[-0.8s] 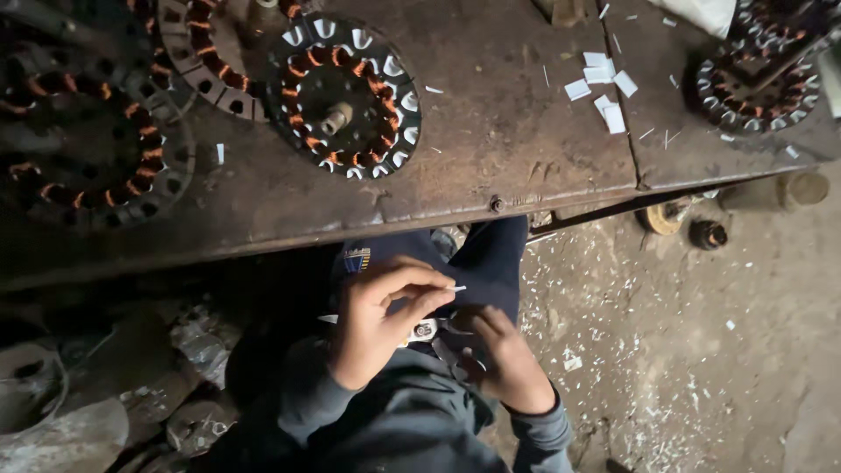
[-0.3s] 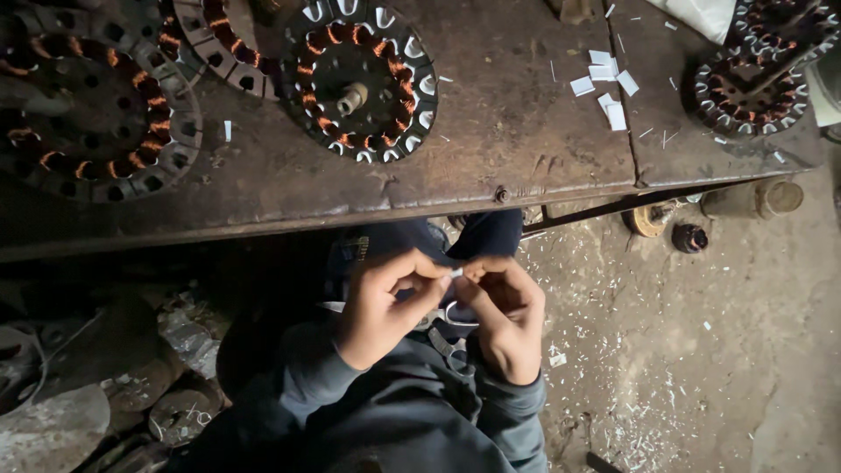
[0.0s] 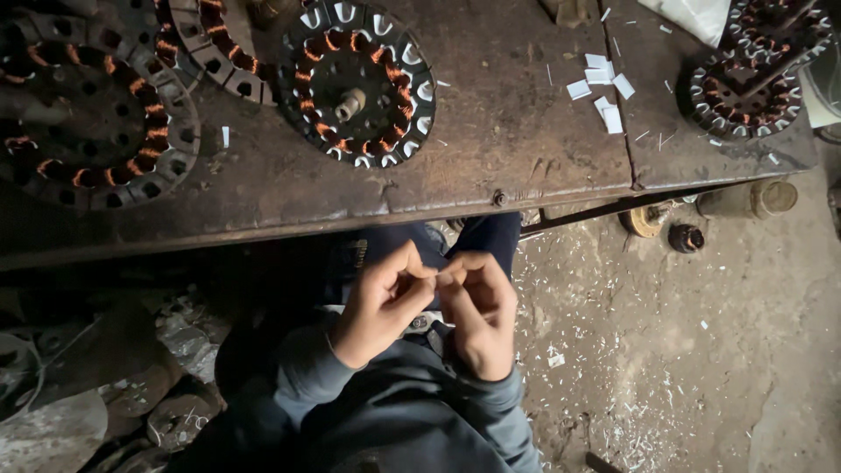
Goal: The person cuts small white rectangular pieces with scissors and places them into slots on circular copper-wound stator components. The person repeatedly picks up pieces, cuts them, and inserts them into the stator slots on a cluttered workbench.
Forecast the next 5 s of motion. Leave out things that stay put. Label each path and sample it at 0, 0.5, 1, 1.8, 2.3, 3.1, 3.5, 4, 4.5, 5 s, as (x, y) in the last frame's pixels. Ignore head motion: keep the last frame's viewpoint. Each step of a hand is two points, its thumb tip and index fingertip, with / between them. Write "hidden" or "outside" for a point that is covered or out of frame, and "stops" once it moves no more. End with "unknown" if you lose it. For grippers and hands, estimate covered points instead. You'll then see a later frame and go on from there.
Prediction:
small white insulation piece: (438, 275) (424, 272) (461, 253) hidden hidden hidden (458, 188) (448, 202) hidden hidden
copper-wound stator with shaft and white slot liners: (356, 87) (356, 87) (356, 87) (450, 178) (448, 176) (451, 163) (430, 176) (434, 191) (444, 192) (440, 177)
left hand: (433, 284)/(420, 287) (373, 226)/(361, 201) (422, 105)/(392, 30) (419, 198)/(453, 160) (426, 191)/(449, 156) (421, 186)/(449, 140) (433, 198)/(427, 146) (440, 204)/(438, 165) (455, 206)/(452, 167) (449, 186)/(443, 148)
right hand: (448, 275)/(446, 272) (426, 287)/(439, 278) (462, 265)/(473, 267) (478, 202)/(489, 202) (480, 190)/(509, 179) (489, 178)/(501, 163) (448, 198)/(460, 134) (455, 196)/(465, 161) (468, 197)/(483, 170) (467, 183)/(484, 150)

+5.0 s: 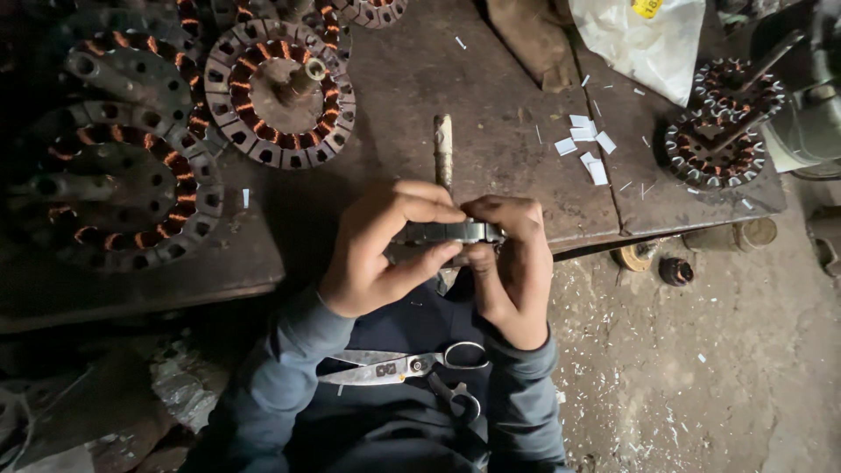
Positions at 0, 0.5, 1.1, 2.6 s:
copper-wound stator with shaft and white slot liners: (444, 234) (445, 250) (447, 249) (413, 170)
left hand: (457, 246)/(452, 216) (455, 264)/(452, 234) (457, 267)/(452, 229) (408, 144)/(413, 117)
right hand: (471, 242)/(484, 214) (466, 260)/(480, 235) (462, 256)/(486, 229) (441, 143)/(441, 108)

